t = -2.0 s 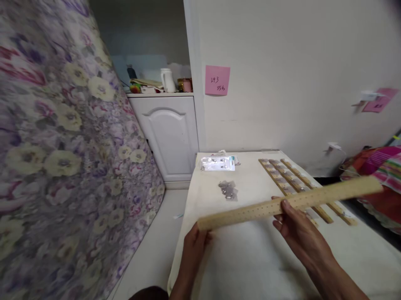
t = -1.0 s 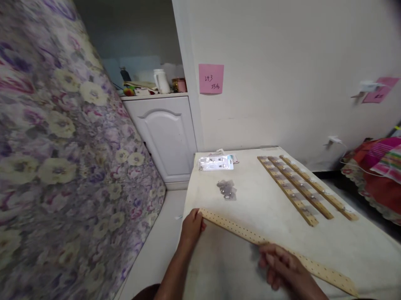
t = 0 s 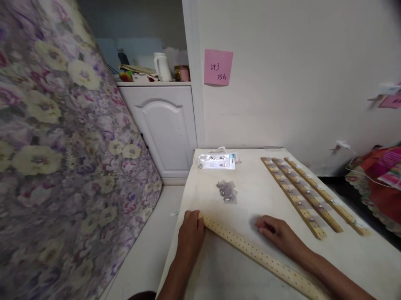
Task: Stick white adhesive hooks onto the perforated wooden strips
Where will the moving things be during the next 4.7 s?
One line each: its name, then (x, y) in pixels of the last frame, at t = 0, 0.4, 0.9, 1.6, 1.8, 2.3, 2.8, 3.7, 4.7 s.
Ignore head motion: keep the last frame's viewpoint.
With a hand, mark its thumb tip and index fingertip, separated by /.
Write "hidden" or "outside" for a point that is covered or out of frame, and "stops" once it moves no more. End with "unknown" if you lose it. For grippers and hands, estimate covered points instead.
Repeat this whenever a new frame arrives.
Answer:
perforated wooden strip: (262, 257) (242, 247) stops
clear adhesive hook: hidden (230, 186) (233, 183) (203, 210) stops
right hand: (260, 229)/(261, 234) (235, 184)/(235, 183) (238, 180)/(239, 183) (211, 207)/(206, 207) (212, 208)/(207, 208) (210, 209)/(208, 207) (211, 208)/(208, 207) (212, 208)/(209, 207) (211, 216)/(207, 205)

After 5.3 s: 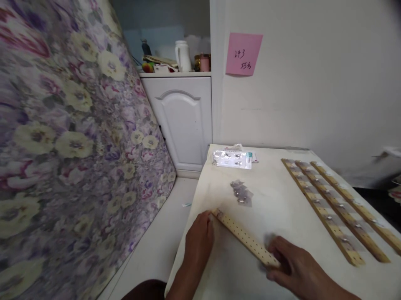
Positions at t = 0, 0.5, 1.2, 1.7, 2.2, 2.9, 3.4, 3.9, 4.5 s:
perforated wooden strip: (263, 254) (255, 258) (246, 250) stops
clear adhesive hook: hidden hidden (241, 184) (245, 186) (228, 217) (230, 225) (230, 223) (224, 219) (223, 217)
left hand: (209, 221)/(213, 213) (206, 223)/(210, 216) (209, 221)/(213, 222) (210, 223)/(215, 226) (221, 224)/(224, 223) (235, 231)/(231, 225) (232, 236)/(227, 224) (225, 230)/(221, 224) (222, 225)/(219, 221)
right hand: (273, 273)/(274, 260) (263, 275)/(267, 271) (249, 183)/(245, 180) (252, 186)/(247, 185) (240, 222)/(231, 221) (238, 232)/(229, 229) (245, 224)/(235, 222) (233, 219)/(229, 215) (231, 216)/(227, 210)

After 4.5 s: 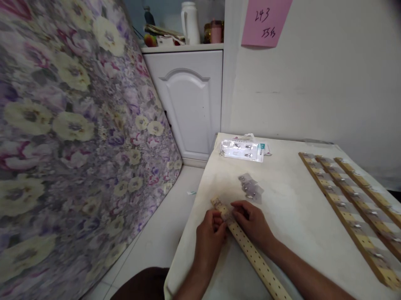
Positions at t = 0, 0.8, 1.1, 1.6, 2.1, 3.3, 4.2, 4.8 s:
left hand: (226, 222)/(223, 217) (227, 224)/(226, 219) (227, 223)/(227, 219) (227, 224)/(227, 221) (226, 224)/(227, 221) (224, 225)/(224, 221) (225, 232)/(225, 233) (232, 243)/(234, 245)
right hand: (237, 212)/(232, 206) (238, 211)/(232, 205) (238, 211)/(232, 205) (237, 211)/(232, 206) (237, 214)/(232, 207) (233, 218)/(233, 206) (260, 201)/(260, 193) (267, 199)/(268, 202)

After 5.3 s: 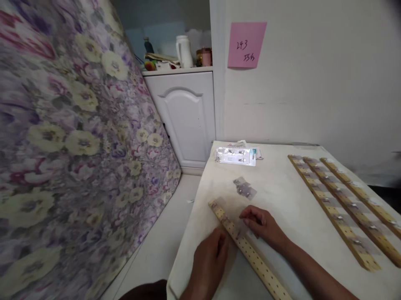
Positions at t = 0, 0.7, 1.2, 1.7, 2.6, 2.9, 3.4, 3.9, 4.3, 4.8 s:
left hand: (225, 244)/(226, 248) (229, 250)/(231, 248) (230, 242)/(235, 241) (230, 239)/(234, 240) (231, 240)/(237, 239) (231, 240)/(237, 239) (231, 239)/(235, 243) (228, 240)/(234, 239) (231, 243)/(237, 238) (232, 241)/(238, 239)
right hand: (243, 220)/(242, 221) (244, 229)/(243, 226) (245, 228)/(243, 225) (244, 229)/(243, 225) (243, 230)/(241, 225) (243, 233)/(240, 226) (241, 235)/(241, 226) (242, 229)/(240, 223) (244, 233)/(241, 226) (245, 232)/(243, 226)

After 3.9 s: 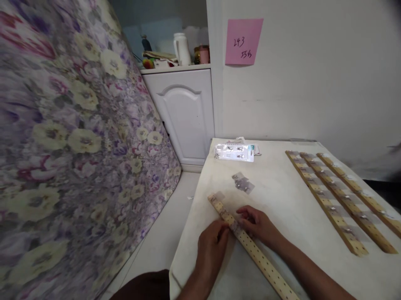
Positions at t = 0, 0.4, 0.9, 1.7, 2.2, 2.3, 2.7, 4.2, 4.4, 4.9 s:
perforated wooden strip: (253, 248) (253, 248) (253, 248) (253, 248) (253, 248) (253, 248) (258, 256) (236, 221) stops
clear adhesive hook: (236, 225) (237, 226) (237, 225) (237, 226) (237, 226) (226, 200) stops
left hand: (225, 231)/(231, 229) (229, 233)/(234, 229) (230, 232)/(235, 229) (230, 231)/(234, 232) (228, 233)/(235, 230) (229, 233)/(235, 230) (219, 225)/(223, 226) (219, 224)/(222, 228) (220, 222)/(225, 227) (224, 220)/(229, 223)
right hand: (239, 220)/(237, 215) (241, 224)/(239, 218) (242, 223)/(240, 218) (238, 226)/(238, 217) (241, 220)/(238, 213) (247, 221)/(243, 213) (282, 279)/(282, 273) (257, 220)/(257, 224) (254, 190)/(253, 193) (251, 182)/(252, 187)

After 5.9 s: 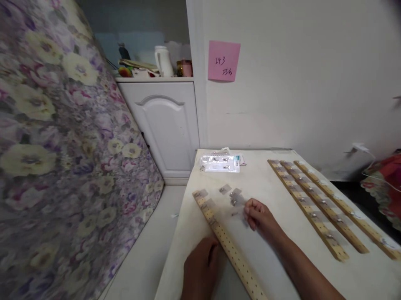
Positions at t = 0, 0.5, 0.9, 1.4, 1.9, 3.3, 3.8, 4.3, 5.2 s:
clear adhesive hook: (238, 212) (226, 238) stops
left hand: (216, 247)/(221, 250) (217, 252)/(221, 251) (216, 248)/(221, 247) (215, 254)/(220, 240) (214, 256)/(222, 241) unknown
right hand: (245, 209)/(248, 213) (230, 230)/(232, 232) (230, 232)/(232, 228) (231, 233)/(232, 230) (231, 233)/(232, 230) (232, 234)/(232, 230) (233, 233)/(230, 230) (229, 234)/(230, 231) (247, 245)/(247, 243)

